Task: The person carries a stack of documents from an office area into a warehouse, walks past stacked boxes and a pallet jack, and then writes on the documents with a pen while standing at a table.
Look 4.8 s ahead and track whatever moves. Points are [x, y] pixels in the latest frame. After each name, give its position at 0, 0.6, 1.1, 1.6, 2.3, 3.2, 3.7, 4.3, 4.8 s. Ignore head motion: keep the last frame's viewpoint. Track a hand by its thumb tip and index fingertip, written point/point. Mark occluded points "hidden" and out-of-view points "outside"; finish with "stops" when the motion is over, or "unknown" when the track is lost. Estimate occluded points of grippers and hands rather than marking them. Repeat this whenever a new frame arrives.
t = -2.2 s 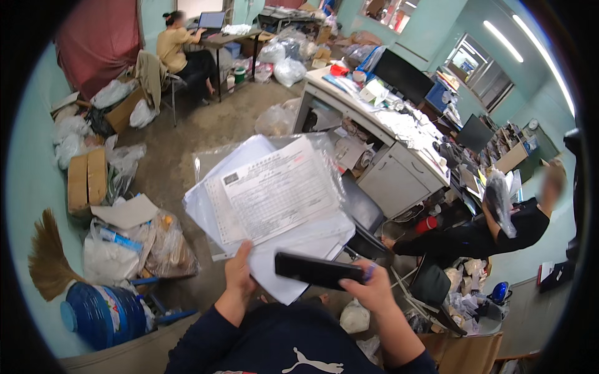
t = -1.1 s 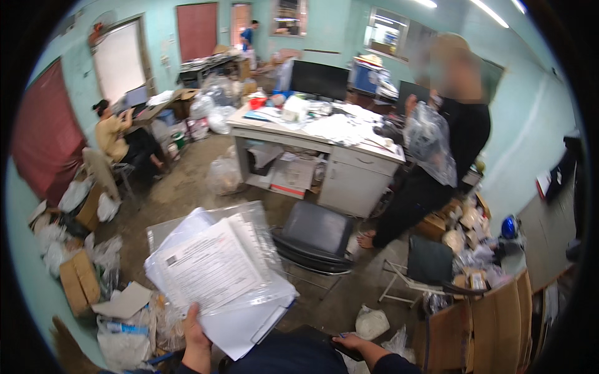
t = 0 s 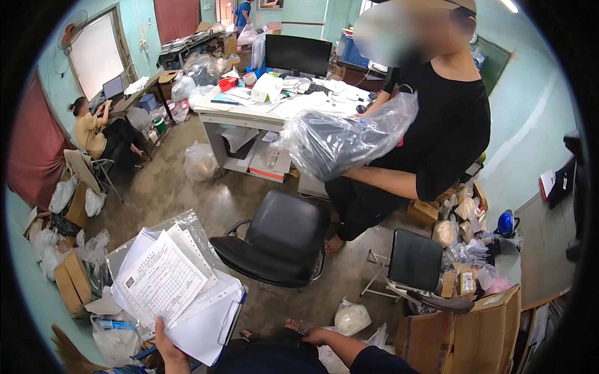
blue pen: hidden [285, 143] [276, 143] [240, 133] [208, 187] hidden hidden hidden hidden
blue clipboard with white sheets: [187, 304] [140, 278] [115, 242] [118, 177] [153, 100] [210, 52] [237, 39] [252, 31] [248, 31]
clear plastic sleeve with forms: [166, 271] [125, 252] [104, 224] [112, 163] [156, 91] [215, 47] [238, 35] [251, 29] [243, 29]
white printed delivery form: [161, 280] [123, 259] [99, 229] [109, 168] [155, 93] [213, 48] [237, 36] [252, 29] [244, 30]
left hand: [157, 318]/[166, 306] [116, 291]/[128, 281] [95, 252]/[108, 249] [101, 182]/[108, 182] [140, 101]/[144, 102] [203, 51]/[205, 53] [231, 37]/[231, 40] [249, 31]/[248, 33] [245, 30]/[243, 32]
right hand: [297, 340]/[311, 343] [271, 141]/[273, 128] [266, 144]/[279, 133] [236, 131]/[246, 124] [200, 192]/[205, 192] [228, 95]/[229, 99] [268, 61]/[270, 64] [279, 52]/[279, 53] [280, 33]/[279, 33]

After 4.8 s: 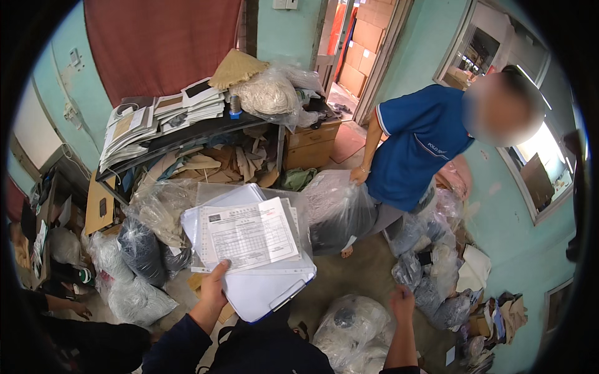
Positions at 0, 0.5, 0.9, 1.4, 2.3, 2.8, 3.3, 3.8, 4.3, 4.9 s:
blue pen: hidden [316, 257] hidden hidden hidden hidden hidden hidden [351, 79] [341, 87]
blue clipboard with white sheets: [253, 262] [259, 184] [271, 164] [326, 143] [367, 94] [351, 74] [314, 64] [308, 55] [310, 53] [301, 58]
clear plastic sleeve with forms: [251, 229] [260, 165] [276, 148] [330, 134] [366, 89] [349, 70] [309, 60] [303, 51] [304, 49] [300, 53]
white printed delivery form: [249, 235] [258, 167] [272, 148] [327, 135] [368, 90] [349, 70] [308, 60] [304, 51] [305, 50] [299, 53]
left hand: [227, 262]/[229, 256] [237, 180]/[236, 181] [254, 151]/[253, 157] [311, 134]/[309, 136] [362, 91]/[360, 94] [348, 72]/[346, 75] [312, 63]/[308, 64] [305, 54]/[302, 56] [308, 51]/[305, 53] [294, 53]/[295, 56]
right hand: [398, 293]/[396, 289] [316, 257]/[312, 252] [335, 237]/[338, 233] [355, 272]/[357, 273] [397, 157]/[396, 158] [389, 118]/[391, 120] [380, 103]/[381, 106] [362, 88]/[363, 90] [350, 80]/[351, 81] [340, 86]/[341, 88]

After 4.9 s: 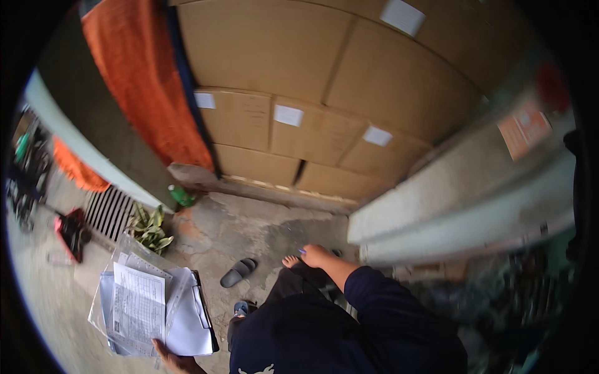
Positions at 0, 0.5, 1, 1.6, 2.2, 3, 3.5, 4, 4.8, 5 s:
blue pen: [303, 252] outside outside [371, 362] [365, 319] hidden hidden hidden [44, 256] [44, 247]
blue clipboard with white sheets: [164, 313] [178, 283] [325, 322] [321, 337] [172, 372] [124, 372] [82, 363] [63, 342] [36, 294] [32, 276]
clear plastic sleeve with forms: [138, 299] [172, 254] [331, 293] [318, 311] [150, 357] [112, 371] [73, 360] [56, 339] [32, 292] [29, 272]
white printed delivery form: [138, 304] [169, 251] [334, 293] [315, 315] [151, 359] [115, 373] [77, 363] [58, 341] [33, 294] [29, 273]
left hand: [151, 345]/[150, 331] [141, 286]/[152, 277] [299, 323]/[295, 305] [289, 356]/[286, 339] outside outside outside/[87, 373] [65, 354]/[66, 351] unknown
right hand: [302, 256]/[306, 255] outside outside [367, 364]/[366, 366] [361, 329]/[362, 329] [138, 286]/[145, 283] [135, 294]/[144, 293] [78, 283]/[82, 281] [43, 258]/[45, 256] [43, 248]/[45, 246]

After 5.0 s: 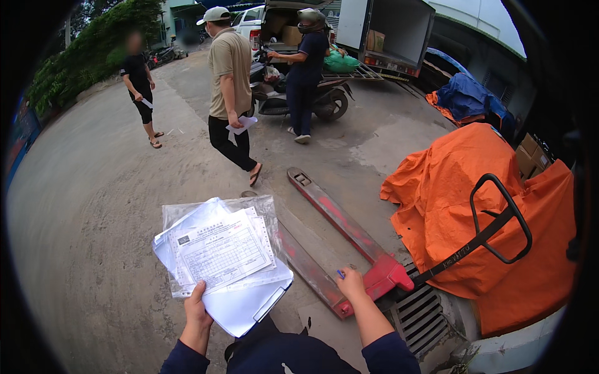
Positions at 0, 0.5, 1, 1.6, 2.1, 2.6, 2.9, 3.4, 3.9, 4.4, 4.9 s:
blue pen: [341, 274] [358, 220] [368, 184] [395, 175] [422, 167] [425, 132] [425, 123] hidden hidden hidden hidden
blue clipboard with white sheets: [229, 274] [285, 175] [327, 129] [389, 135] [384, 115] [390, 105] [402, 104] [432, 109] [457, 115] [465, 120] [478, 128]
clear plastic sleeve with forms: [223, 246] [291, 148] [333, 117] [394, 126] [396, 108] [397, 98] [406, 97] [438, 107] [465, 116] [471, 120] [482, 126]
white printed delivery form: [223, 251] [291, 153] [329, 115] [390, 127] [393, 106] [395, 99] [405, 97] [436, 105] [463, 114] [470, 119] [481, 126]
left hand: [203, 283]/[206, 272] [265, 160]/[266, 161] [313, 114]/[312, 123] [367, 117]/[367, 124] [382, 100]/[383, 107] [387, 94]/[386, 97] [398, 93]/[397, 97] [428, 98]/[428, 103] [457, 107]/[456, 111] [466, 112]/[466, 116] [477, 121]/[476, 124]
right hand: [338, 277]/[341, 274] [351, 311]/[350, 322] [364, 177]/[363, 183] [364, 239]/[355, 241] [426, 167]/[421, 171] [402, 141]/[401, 146] [422, 120]/[422, 123] [419, 136]/[415, 138] [434, 124]/[431, 125] [440, 131]/[437, 133] [469, 149]/[469, 152]

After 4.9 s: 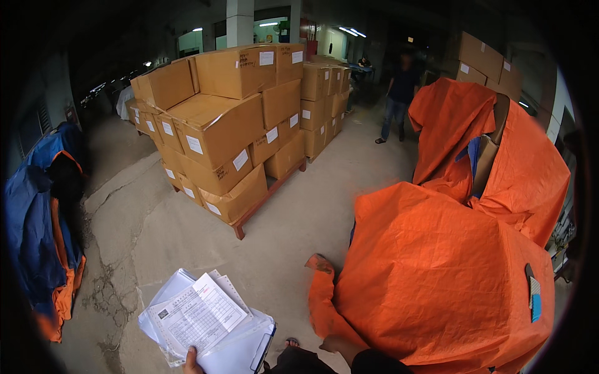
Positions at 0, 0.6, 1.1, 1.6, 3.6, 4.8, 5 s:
blue pen: hidden hidden hidden [239, 120] hidden [255, 93] [251, 96]
blue clipboard with white sheets: [217, 335] [162, 233] [170, 167] [194, 127] [203, 116] stops
clear plastic sleeve with forms: [197, 313] [152, 212] [171, 147] [194, 110] [216, 118] [206, 107] [206, 107]
white printed delivery form: [197, 315] [153, 216] [167, 150] [195, 110] [270, 99] [248, 91] [242, 95]
left hand: [191, 347]/[199, 343] [141, 234]/[144, 235] [149, 160]/[153, 163] [180, 118]/[185, 120] [242, 120]/[242, 119] [221, 102]/[221, 104] [222, 104]/[222, 104]
right hand: [317, 349]/[328, 348] [285, 298]/[291, 300] [238, 213]/[240, 216] [235, 116]/[239, 120] [272, 103]/[277, 105] [254, 92]/[256, 90] [248, 95]/[250, 94]

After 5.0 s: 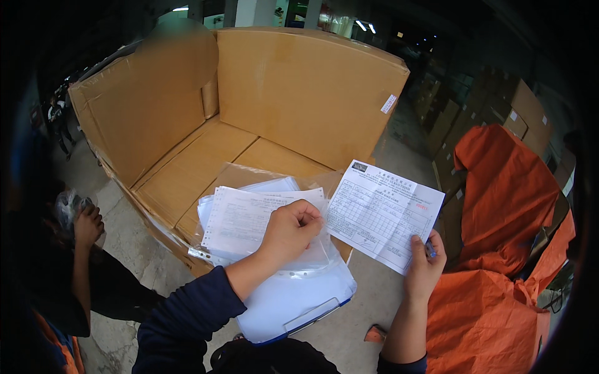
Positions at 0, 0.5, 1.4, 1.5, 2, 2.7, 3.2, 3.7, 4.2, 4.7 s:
blue pen: [431, 251] [435, 252] [413, 247] [407, 244] [368, 228] [365, 225] [356, 125] [374, 189] [355, 262] hidden
blue clipboard with white sheets: [281, 266] [281, 266] [281, 266] [281, 266] [281, 266] [281, 266] [281, 266] [281, 266] [276, 254] [310, 276]
clear plastic sleeve with forms: [267, 220] [261, 219] [263, 229] [265, 230] [271, 234] [264, 243] [229, 161] [160, 180] [184, 196] [227, 204]
white printed delivery form: [384, 215] [383, 233] [359, 236] [352, 235] [308, 233] [262, 248] [226, 179] [157, 185] [177, 208] [218, 208]
left hand: [320, 222]/[319, 221] [330, 228]/[326, 225] [205, 211]/[195, 202] [206, 222]/[199, 213] [209, 244]/[206, 226] [213, 262]/[213, 245] [179, 221]/[190, 195] [135, 219]/[135, 208] [152, 239]/[156, 229] [179, 239]/[184, 221]
right hand: [416, 237]/[415, 230] [417, 246]/[413, 239] [394, 248]/[390, 239] [387, 245]/[382, 236] [354, 227]/[351, 222] [339, 220]/[346, 204] [323, 121]/[322, 110] [361, 182]/[361, 184] [333, 264]/[349, 258] [357, 291]/[351, 285]

